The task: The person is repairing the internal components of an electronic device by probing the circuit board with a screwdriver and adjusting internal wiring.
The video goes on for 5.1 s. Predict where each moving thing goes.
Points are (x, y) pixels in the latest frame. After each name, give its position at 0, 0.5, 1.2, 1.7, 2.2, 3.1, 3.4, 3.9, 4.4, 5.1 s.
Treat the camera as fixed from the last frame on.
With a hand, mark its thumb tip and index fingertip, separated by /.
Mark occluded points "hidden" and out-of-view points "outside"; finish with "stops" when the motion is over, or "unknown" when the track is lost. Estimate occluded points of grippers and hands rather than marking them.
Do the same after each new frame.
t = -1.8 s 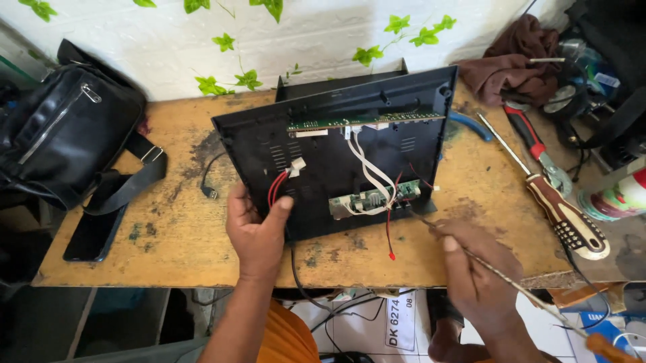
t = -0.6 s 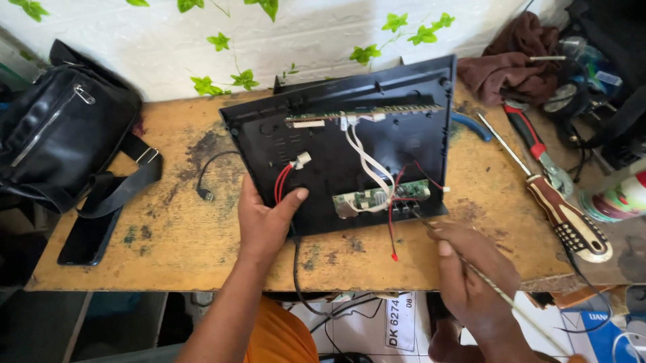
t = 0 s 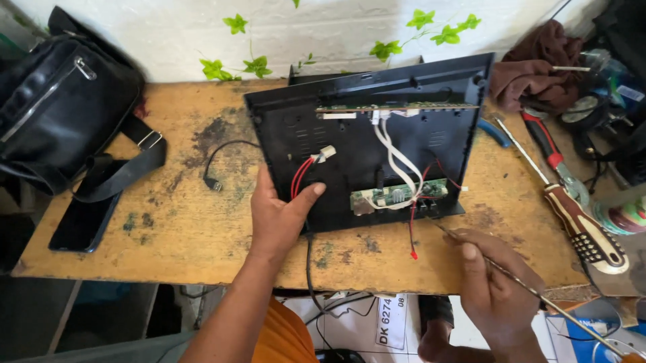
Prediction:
long screwdriver with orange handle: (547, 302) (537, 306) (524, 331) (556, 310) (519, 316) (521, 322) (520, 319) (518, 313) (553, 314) (530, 309)
left hand: (319, 182)/(287, 148) (318, 183)/(294, 153) (317, 180)/(291, 149) (320, 186)/(293, 150) (321, 192)/(296, 162) (321, 193)/(299, 170) (320, 192)/(302, 170) (320, 184)/(297, 157) stops
right hand: (471, 244)/(459, 237) (461, 246)/(454, 238) (474, 269)/(467, 254) (477, 248)/(473, 239) (466, 266)/(459, 248) (464, 264)/(460, 248) (458, 257)/(456, 240) (460, 250)/(457, 233) (464, 233)/(466, 216) (456, 231)/(451, 217)

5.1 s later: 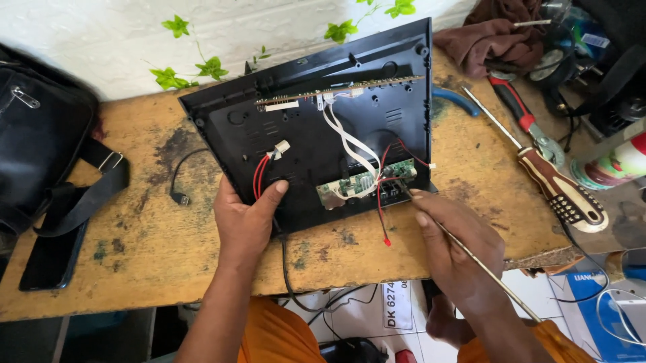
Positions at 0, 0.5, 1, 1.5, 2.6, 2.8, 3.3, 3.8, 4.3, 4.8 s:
long screwdriver with orange handle: (505, 287) (500, 286) (498, 287) (506, 291) (492, 288) (491, 288) (485, 290) (489, 280) (508, 236) (370, 151)
right hand: (424, 215)/(417, 201) (421, 213)/(413, 201) (416, 217)/(407, 204) (414, 222)/(406, 209) (398, 226)/(391, 215) (397, 226)/(391, 216) (388, 226)/(383, 211) (388, 223)/(382, 209) (427, 224)/(406, 216) (380, 206)/(384, 192)

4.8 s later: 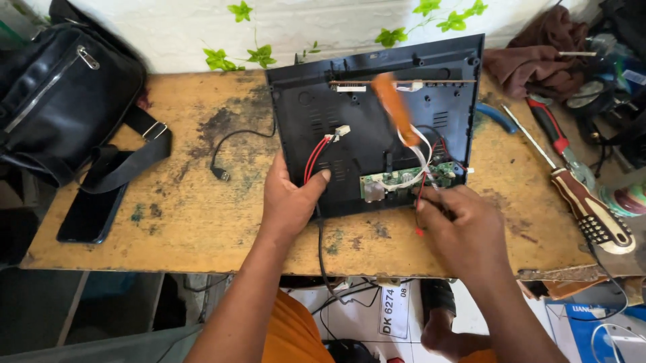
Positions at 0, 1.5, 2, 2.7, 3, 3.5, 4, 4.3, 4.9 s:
long screwdriver with orange handle: (415, 150) (361, 162) (361, 165) (484, 168) (553, 259) (522, 255) (524, 261) (550, 271) (544, 91)
left hand: (334, 174)/(317, 148) (331, 175)/(314, 149) (332, 175)/(314, 150) (321, 167)/(309, 142) stops
right hand: (418, 203)/(423, 192) (410, 193)/(427, 195) (408, 193)/(427, 195) (468, 235)/(458, 220) (459, 206)/(449, 200) (430, 196)/(421, 188) (426, 201)/(421, 191) (450, 206)/(433, 196) (499, 156)/(492, 139)

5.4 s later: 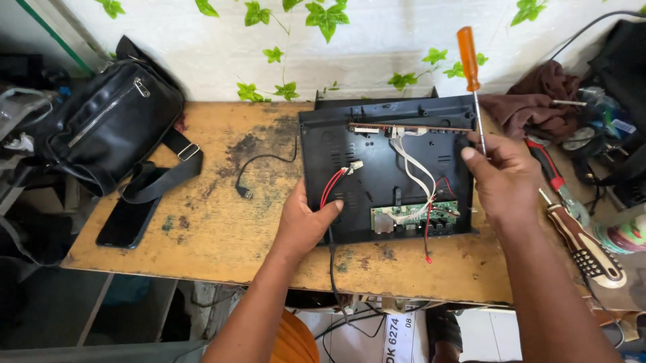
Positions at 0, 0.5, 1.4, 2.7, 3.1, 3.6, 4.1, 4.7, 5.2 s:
black device chassis with circuit boards and wires: (388, 170) (388, 189) (395, 211) stops
long screwdriver with orange handle: (476, 104) (454, 119) (452, 137) (443, 128) (441, 128) (443, 128) (440, 128) (435, 130) (429, 130)
left hand: (340, 198)/(330, 170) (335, 170)/(326, 144) (336, 166)/(333, 150) (354, 170)/(353, 161) stops
right hand: (467, 152)/(473, 134) (457, 166)/(459, 148) (465, 185)/(463, 170) (459, 170)/(463, 162) (458, 169)/(461, 162) (448, 171)/(459, 163) (448, 169)/(458, 166) (441, 171)/(463, 167) (440, 168)/(464, 165)

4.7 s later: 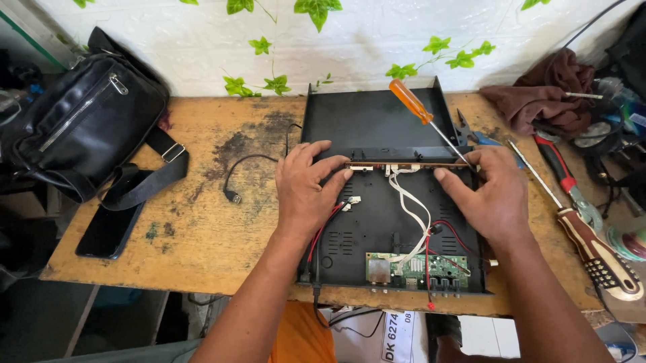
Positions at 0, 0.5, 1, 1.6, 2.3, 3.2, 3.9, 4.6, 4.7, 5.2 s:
right hand: (443, 173)/(466, 168) (442, 170)/(467, 166) (461, 171)/(461, 161) (459, 169)/(462, 164) (460, 170)/(459, 163) (460, 169)/(459, 163) (459, 169)/(460, 163) (460, 168)/(460, 165) (460, 168)/(460, 164) (466, 165)/(472, 152)

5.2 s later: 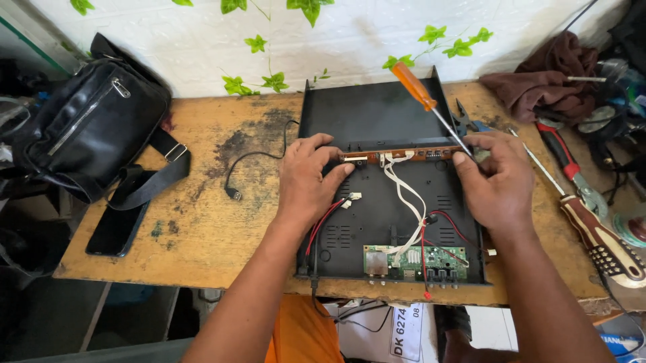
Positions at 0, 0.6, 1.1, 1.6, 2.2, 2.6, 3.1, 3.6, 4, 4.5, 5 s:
black device chassis with circuit boards and wires: (391, 213) (384, 225) (383, 229) (380, 228) (375, 230) (373, 229) (371, 226) stops
long screwdriver with orange handle: (438, 115) (401, 133) (388, 141) (541, 128) (567, 160) (591, 256) (612, 284) (590, 282) (538, 294) (518, 311) (501, 319)
left hand: (349, 166)/(341, 158) (345, 171)/(339, 166) (338, 182)/(330, 172) (334, 184)/(334, 172) (380, 270)/(381, 244) (391, 261)/(384, 267) (407, 261)/(392, 253) (388, 260)/(382, 255) (388, 276)/(372, 262) (386, 267)/(373, 259) (386, 266)/(376, 259)
right hand: (462, 155)/(468, 141) (437, 167)/(439, 161) (421, 173)/(425, 163) (512, 183)/(500, 182) (522, 217)/(506, 214) (589, 247)/(545, 239) (532, 270)/(502, 268) (500, 267)/(475, 275) (460, 277)/(443, 283) (455, 289)/(443, 281) (463, 313)/(446, 293)

